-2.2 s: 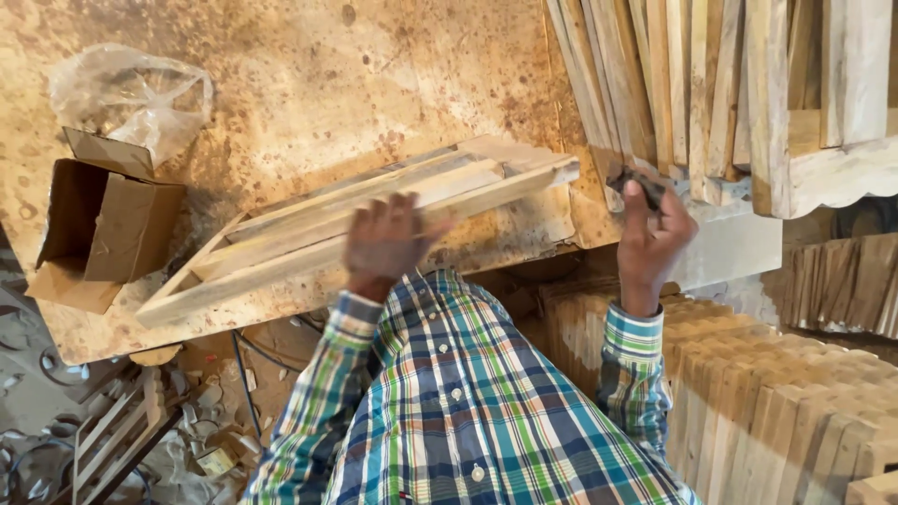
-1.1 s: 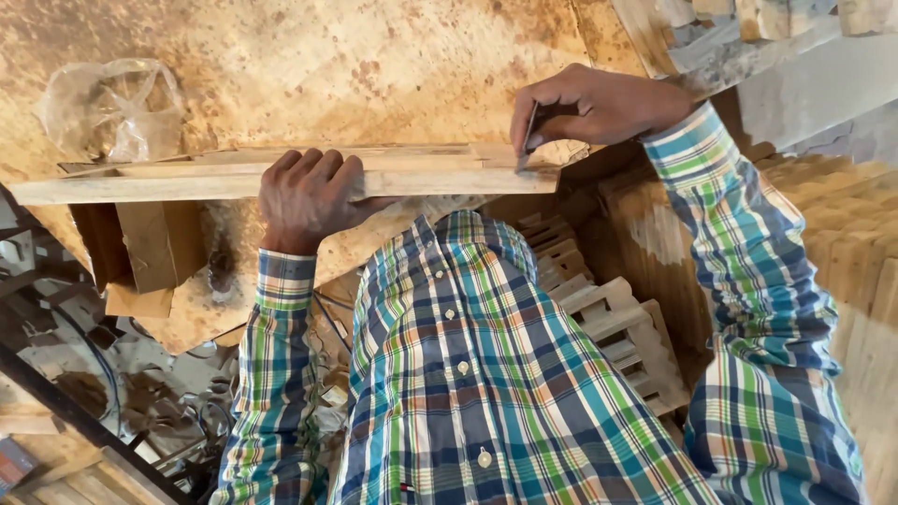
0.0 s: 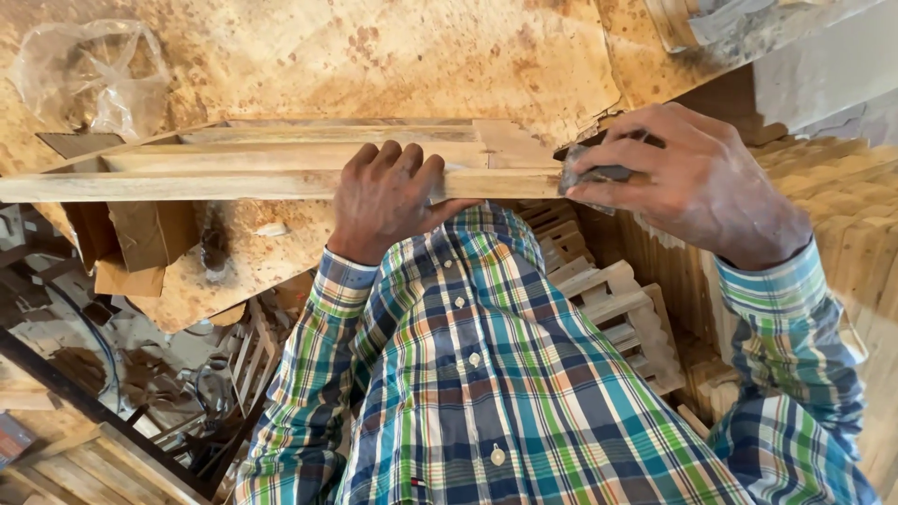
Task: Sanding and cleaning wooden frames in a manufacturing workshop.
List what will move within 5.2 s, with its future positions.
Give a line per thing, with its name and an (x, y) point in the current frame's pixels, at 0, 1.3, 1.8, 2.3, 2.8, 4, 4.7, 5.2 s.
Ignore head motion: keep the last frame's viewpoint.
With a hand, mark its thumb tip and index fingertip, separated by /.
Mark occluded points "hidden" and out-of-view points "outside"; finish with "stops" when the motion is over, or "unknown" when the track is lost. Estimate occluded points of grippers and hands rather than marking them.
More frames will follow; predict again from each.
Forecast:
slatted wooden frame: (302, 161) (172, 274) outside outside outside hidden hidden hidden
dark sandpaper piece: (589, 171) (681, 163) (414, 338) outside outside outside outside outside
left hand: (471, 202)/(418, 182) (393, 309)/(329, 266) outside outside outside unknown
right hand: (595, 194)/(582, 189) (719, 168)/(720, 161) unknown

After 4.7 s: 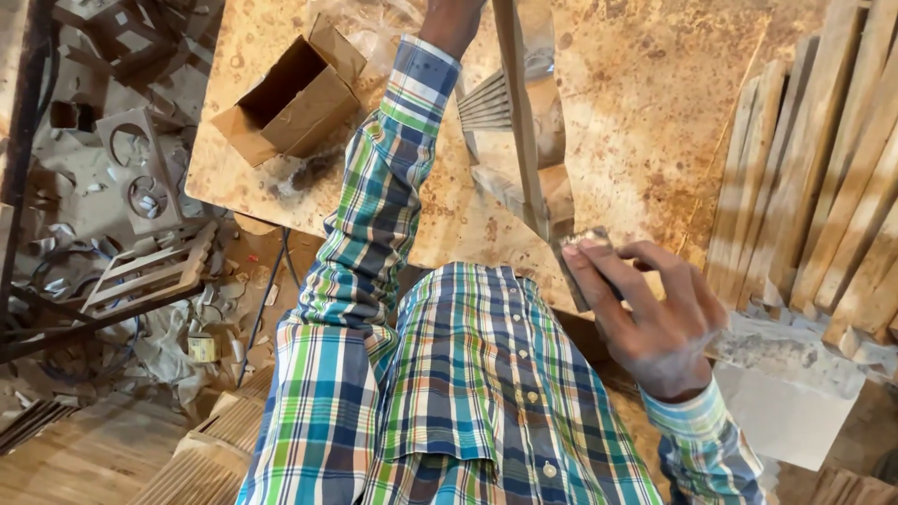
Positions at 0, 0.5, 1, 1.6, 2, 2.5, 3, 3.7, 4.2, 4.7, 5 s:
slatted wooden frame: hidden hidden (499, 124) (583, 220) (597, 200) (630, 205) (632, 198) (618, 223) (631, 223) (623, 228) (619, 230)
dark sandpaper piece: (585, 261) (555, 229) (620, 265) (740, 364) (793, 334) (828, 342) (872, 356) (849, 366) (860, 366) (870, 379) (858, 377)
right hand: (575, 261)/(570, 249) (557, 231)/(547, 212) (604, 270)/(601, 248) (758, 371)/(743, 333) (758, 319)/(825, 334) (861, 355)/(851, 327) (875, 369)/(883, 353) outside/(867, 369) outside/(879, 361) outside outside/(891, 379)

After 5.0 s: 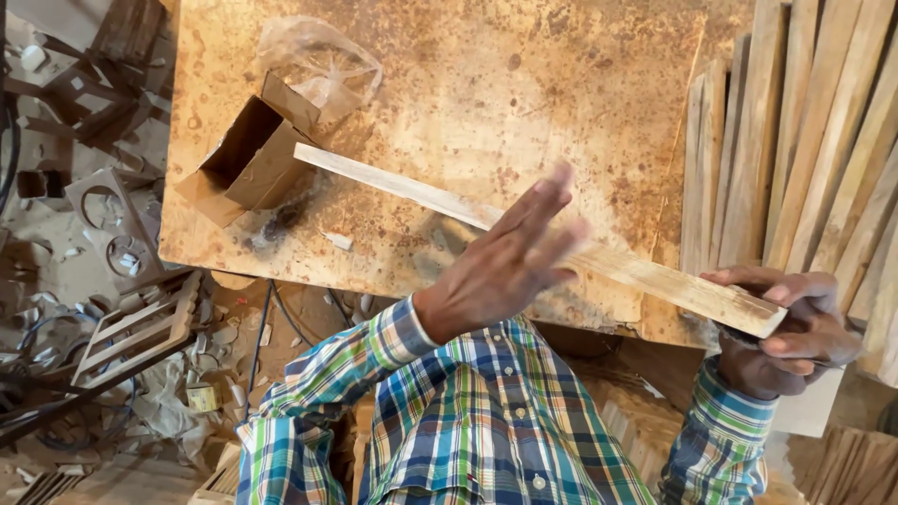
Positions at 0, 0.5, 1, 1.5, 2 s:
slatted wooden frame: (533, 241) (543, 263) (566, 275) (559, 278) (442, 224)
dark sandpaper piece: (744, 337) (742, 343) (741, 348) (740, 353) (676, 368)
left hand: (549, 259)/(592, 215) (558, 302)/(535, 241) (481, 230)/(479, 196) (384, 189)/(429, 196) (582, 374)/(546, 281)
right hand: (805, 365)/(768, 334) (789, 423)/(764, 406) (805, 323)/(868, 340) (734, 400)/(772, 393) (702, 377)/(704, 357)

